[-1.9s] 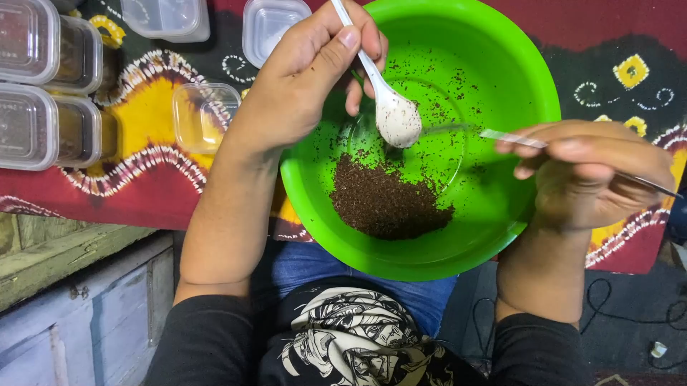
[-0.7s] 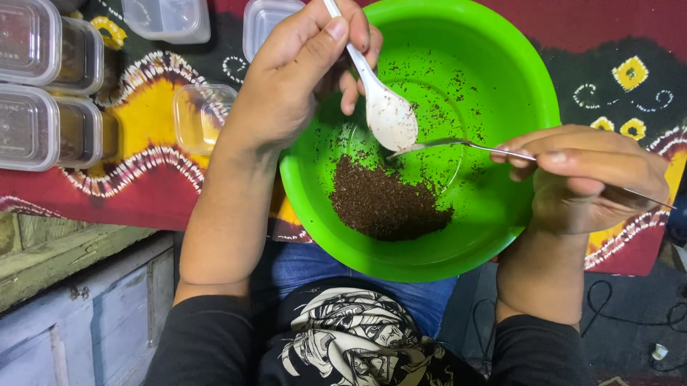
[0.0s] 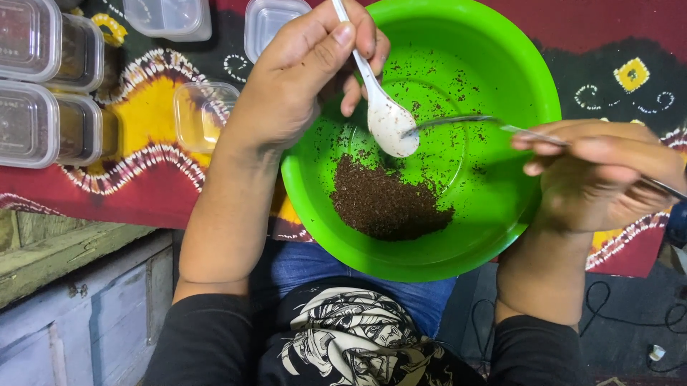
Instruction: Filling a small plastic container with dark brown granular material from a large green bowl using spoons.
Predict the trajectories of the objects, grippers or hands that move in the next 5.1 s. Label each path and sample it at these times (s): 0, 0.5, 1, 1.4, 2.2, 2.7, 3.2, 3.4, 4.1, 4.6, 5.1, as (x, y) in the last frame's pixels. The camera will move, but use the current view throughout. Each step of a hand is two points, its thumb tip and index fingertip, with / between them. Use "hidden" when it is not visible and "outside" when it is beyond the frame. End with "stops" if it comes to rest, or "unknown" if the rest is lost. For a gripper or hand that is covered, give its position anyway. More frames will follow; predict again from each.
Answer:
white plastic spoon: (374, 89) (381, 88) (374, 77) (394, 87) (411, 123) (411, 115) (414, 154) (415, 156) (415, 154) (430, 163) (410, 135)
metal spoon: (537, 136) (530, 132) (545, 142) (536, 130) (552, 124) (548, 124) (532, 128) (533, 127) (539, 124) (538, 124) (518, 138)
left hand: (354, 33)/(368, 52) (365, 36)/(380, 56) (356, 18)/(370, 41) (386, 64)/(392, 62) (418, 118)/(415, 119) (414, 110)/(417, 110) (435, 162)/(427, 144) (432, 168)/(427, 147) (433, 160)/(433, 146) (441, 167)/(441, 161) (420, 144)/(424, 135)
right hand: (613, 176)/(571, 150) (589, 175)/(562, 145) (610, 155)/(579, 141) (570, 105)/(552, 114) (597, 100)/(573, 107) (591, 99)/(568, 107) (544, 109)/(539, 113) (554, 95)/(546, 113) (565, 91)/(552, 105) (560, 100)/(545, 111) (535, 99)/(522, 120)

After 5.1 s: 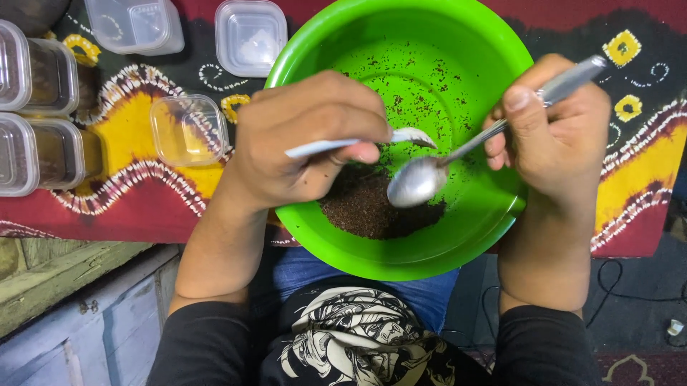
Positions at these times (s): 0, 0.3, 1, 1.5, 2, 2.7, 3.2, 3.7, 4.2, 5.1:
white plastic spoon: (370, 138) (385, 170) (407, 189) (401, 187) (401, 190) (345, 97) (334, 67) (312, 61) (274, 22) (311, 211)
metal spoon: (498, 128) (493, 132) (498, 124) (509, 116) (507, 116) (506, 147) (501, 154) (487, 94) (377, 199) (462, 214)
left hand: (378, 148)/(387, 137) (409, 175)/(404, 173) (373, 203)/(416, 192) (348, 215)/(400, 190) (373, 209)/(401, 195) (347, 79)/(345, 85) (335, 41)/(316, 61) (311, 10)/(285, 50) outside (318, 212)/(319, 204)
right hand: (511, 85)/(502, 108) (496, 85)/(498, 111) (500, 75)/(505, 101) (532, 58)/(523, 94) (522, 72)/(515, 101) (518, 157)/(510, 147) (504, 164)/(482, 155) (508, 84)/(497, 85) (403, 190)/(356, 200) (475, 227)/(471, 222)

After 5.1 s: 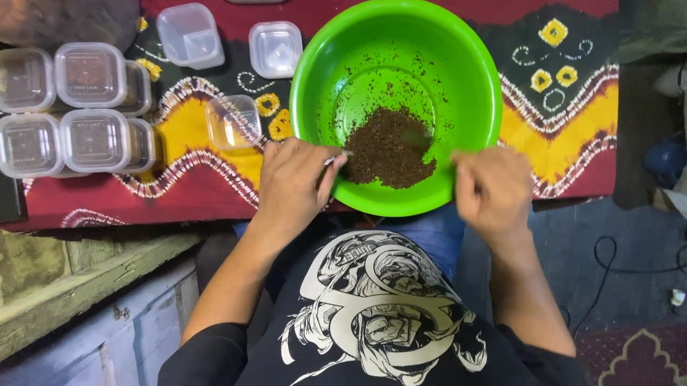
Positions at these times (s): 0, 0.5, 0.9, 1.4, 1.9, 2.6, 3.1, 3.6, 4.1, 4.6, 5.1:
white plastic spoon: (335, 160) (333, 155) (333, 154) (330, 147) (331, 145) (339, 159) (335, 160) (349, 160) (339, 137) (349, 159) (342, 157)
metal spoon: (445, 159) (440, 182) (432, 178) (442, 168) (445, 132) (437, 169) (419, 181) (424, 180) (438, 141) (430, 177) (424, 185)
left hand: (340, 159)/(340, 154) (337, 154)/(333, 153) (338, 152)/(338, 154) (335, 147)/(332, 141) (337, 148)/(331, 148) (344, 166)/(340, 163) (343, 164)/(334, 160) (355, 165)/(350, 163) (347, 142)/(341, 135) (356, 166)/(351, 165) (348, 161)/(345, 164)
right hand: (456, 165)/(453, 165) (455, 189)/(446, 184) (449, 192)/(438, 187) (453, 177)/(448, 175) (460, 136)/(450, 130) (454, 186)/(445, 179) (431, 186)/(422, 185) (430, 199)/(423, 190) (448, 150)/(442, 140) (442, 185)/(431, 187) (439, 194)/(429, 191)

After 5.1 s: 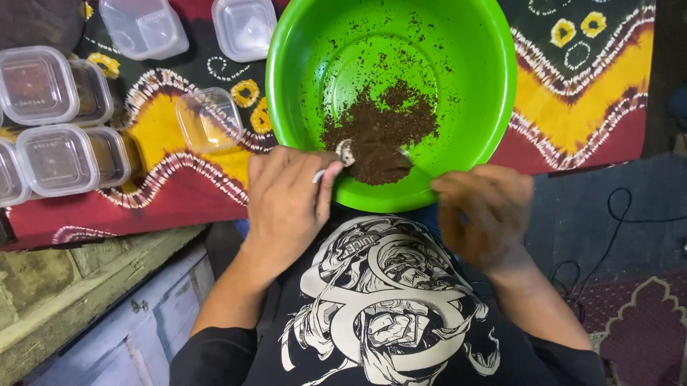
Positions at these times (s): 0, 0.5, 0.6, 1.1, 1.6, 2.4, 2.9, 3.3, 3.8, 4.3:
white plastic spoon: (332, 162) (303, 155) (304, 147) (335, 166) (339, 169) (323, 163) (330, 165) (307, 130) (306, 129) (301, 125)
metal spoon: (427, 180) (433, 175) (438, 149) (434, 173) (424, 178) (441, 181) (450, 155) (475, 22) (485, 43) (484, 104)
left hand: (338, 166)/(336, 168) (307, 156)/(303, 156) (309, 148)/(301, 151) (341, 173)/(338, 169) (346, 176)/(339, 172) (324, 164)/(319, 165) (333, 172)/(329, 166) (305, 125)/(299, 125) (303, 121)/(300, 124) (298, 114)/(296, 121)
right hand: (444, 191)/(433, 187) (441, 190)/(439, 181) (449, 154)/(448, 149) (454, 185)/(435, 187) (432, 182)/(424, 179) (454, 184)/(446, 178) (461, 157)/(447, 155) (476, 24)/(464, 12) (495, 53)/(488, 54) (495, 95)/(490, 101)

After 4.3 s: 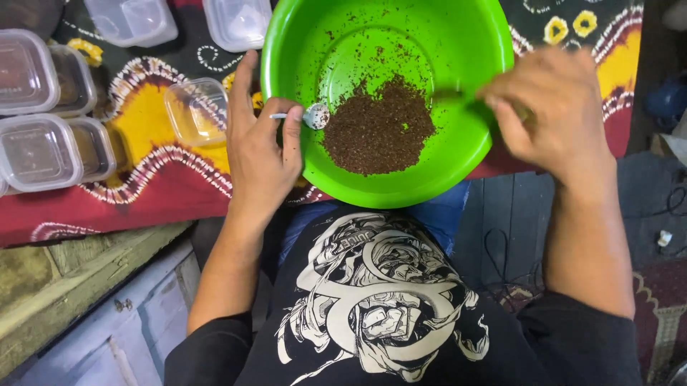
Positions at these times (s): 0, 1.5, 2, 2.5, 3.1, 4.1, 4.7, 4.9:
white plastic spoon: (299, 116) (279, 114) (285, 111) (291, 79) (300, 107) (292, 120) (289, 98) (287, 97)
metal spoon: (483, 96) hidden hidden (407, 17) (495, 71) (392, 25) (375, 57) (376, 53)
left hand: (297, 104)/(294, 112) (282, 107)/(280, 111) (288, 103)/(285, 110) (293, 78)/(293, 78) (304, 101)/(301, 105) (291, 118)/(290, 116) (293, 97)/(286, 92) (288, 97)/(282, 91)

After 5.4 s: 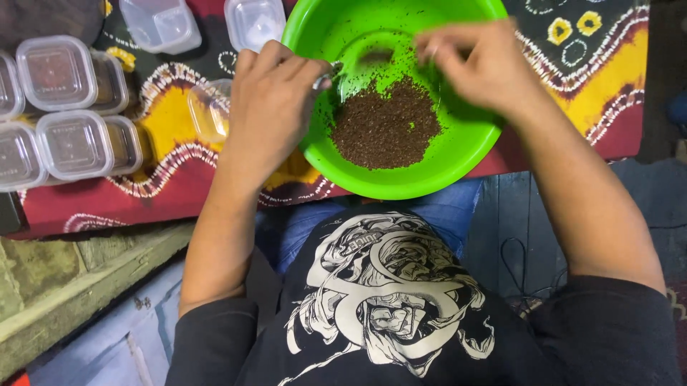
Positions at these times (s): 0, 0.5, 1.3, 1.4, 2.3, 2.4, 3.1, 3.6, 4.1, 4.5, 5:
white plastic spoon: (325, 77) (365, 69) (384, 88) (394, 95) (352, 104) (348, 108) (309, 129) (306, 122) (308, 119) (312, 125) (326, 126)
metal spoon: (421, 50) (448, 63) (472, 66) (456, 54) (473, 98) (474, 123) (428, 151) (393, 170) (393, 151) (438, 158) (455, 141)
left hand: (323, 77)/(327, 73) (361, 65)/(362, 62) (381, 82)/(391, 73) (393, 90)/(392, 84) (336, 107)/(357, 93) (337, 112)/(353, 98) (306, 132)/(313, 128) (306, 125)/(307, 119) (307, 121)/(310, 116) (313, 130)/(314, 123) (328, 131)/(334, 119)
right hand: (431, 45)/(419, 54) (458, 67)/(446, 59) (479, 82)/(471, 68) (464, 76)/(454, 55) (477, 114)/(471, 112) (475, 135)/(466, 123) (438, 167)/(433, 164) (402, 180)/(397, 183) (411, 155)/(399, 160) (450, 163)/(448, 172) (465, 143)/(460, 142)

